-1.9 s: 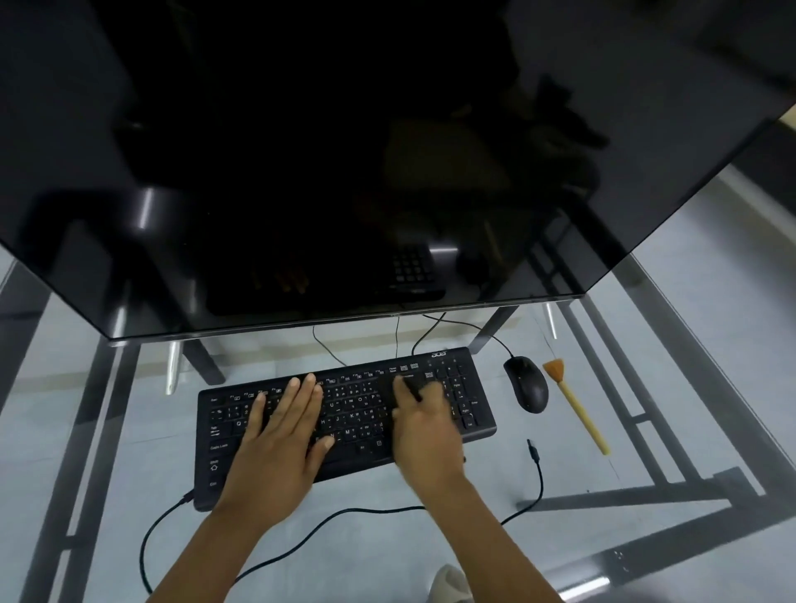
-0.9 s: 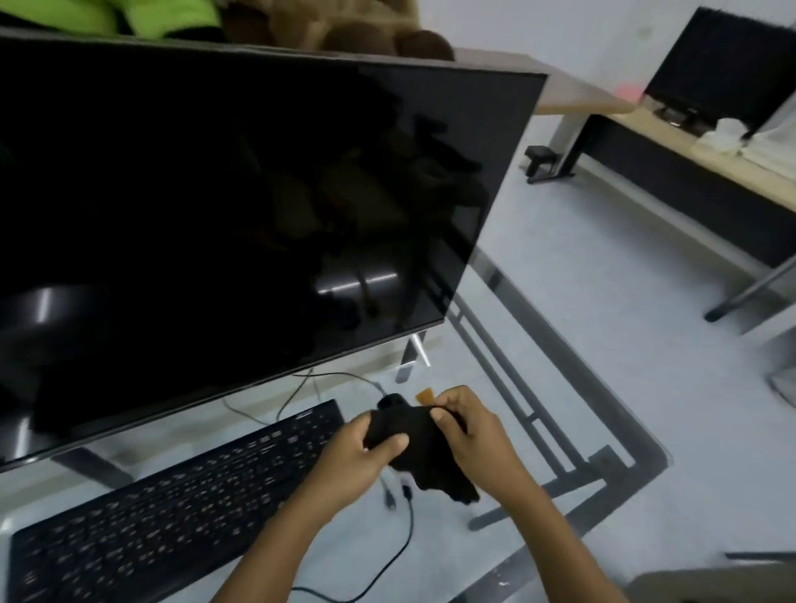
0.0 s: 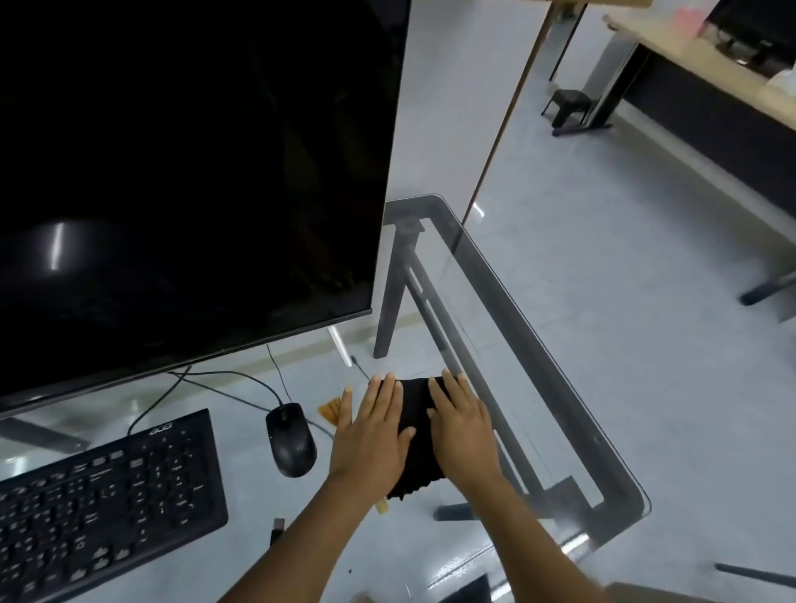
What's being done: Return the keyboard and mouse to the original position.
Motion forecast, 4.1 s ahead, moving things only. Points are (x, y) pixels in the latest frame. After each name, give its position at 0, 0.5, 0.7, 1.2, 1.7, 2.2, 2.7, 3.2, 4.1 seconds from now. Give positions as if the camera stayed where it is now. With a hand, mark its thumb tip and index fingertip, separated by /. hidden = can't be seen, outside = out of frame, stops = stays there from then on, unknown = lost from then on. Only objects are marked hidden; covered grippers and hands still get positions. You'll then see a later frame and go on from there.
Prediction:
black keyboard: (75, 520) (75, 520) (75, 520) (52, 528) (47, 515) (14, 473) outside stops
black wired mouse: (290, 439) (290, 439) (290, 439) (290, 439) (290, 439) (290, 439) (271, 429) (253, 396) (230, 398)
left hand: (412, 418)/(396, 373) (258, 434)/(246, 405) (37, 523)/(34, 477) outside outside outside (2, 525)/outside (127, 496)/(128, 446) outside
right hand: (436, 412)/(434, 386) (361, 419)/(372, 384) (228, 463)/(239, 416) (159, 499)/(193, 450) (178, 479)/(209, 450) (176, 422)/(205, 409) (255, 440)/(270, 400) (242, 409)/(245, 380) (110, 482)/(110, 449)

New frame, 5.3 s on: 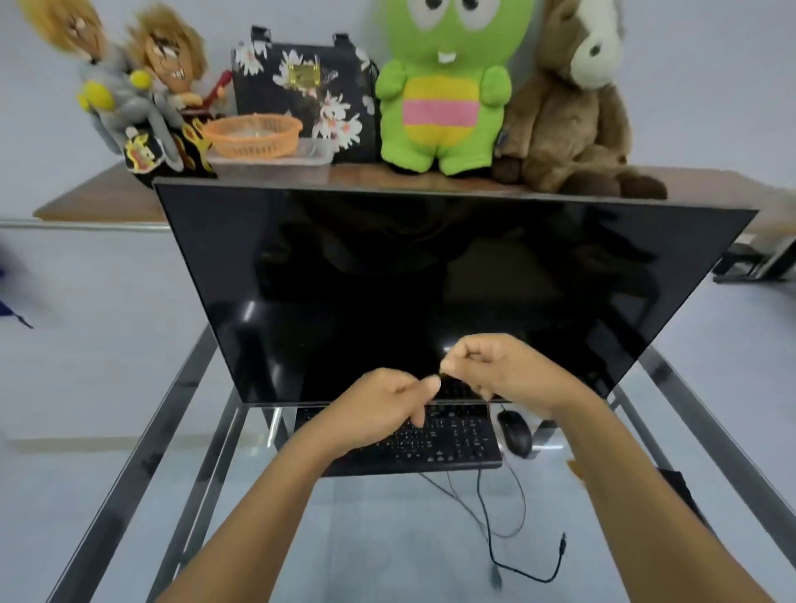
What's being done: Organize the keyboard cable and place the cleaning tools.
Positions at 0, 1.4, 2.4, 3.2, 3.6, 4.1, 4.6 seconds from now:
black USB cable: (442, 378) (423, 309) (469, 332) (496, 413) (547, 464) (526, 479) (527, 481)
left hand: (437, 372)/(421, 420) (430, 302)/(443, 328) (449, 311)/(455, 371) (476, 376)/(487, 404) (537, 442)/(530, 465) (510, 469)/(504, 464) (517, 459)/(501, 468)
right hand: (440, 360)/(445, 379) (436, 354)/(437, 377) (448, 344)/(459, 336) (499, 388)/(494, 409) (563, 437)/(561, 449) (538, 481)/(538, 478) (545, 469)/(543, 458)

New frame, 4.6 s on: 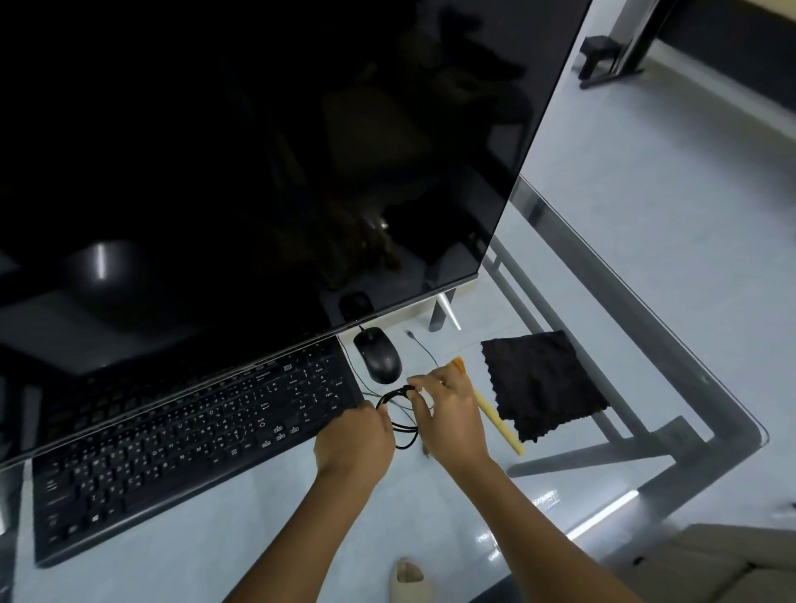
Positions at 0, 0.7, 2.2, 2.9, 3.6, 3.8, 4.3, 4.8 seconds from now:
black cleaning cloth: (541, 383) (541, 383) (577, 368) outside outside outside outside outside
small yellow brush: (490, 412) (490, 412) (495, 388) outside outside outside outside outside
left hand: (379, 399)/(366, 412) (381, 403)/(360, 415) (491, 353)/(481, 367) outside outside outside unknown
right hand: (417, 394)/(412, 382) (404, 396)/(402, 385) (570, 327)/(570, 315) outside outside outside unknown

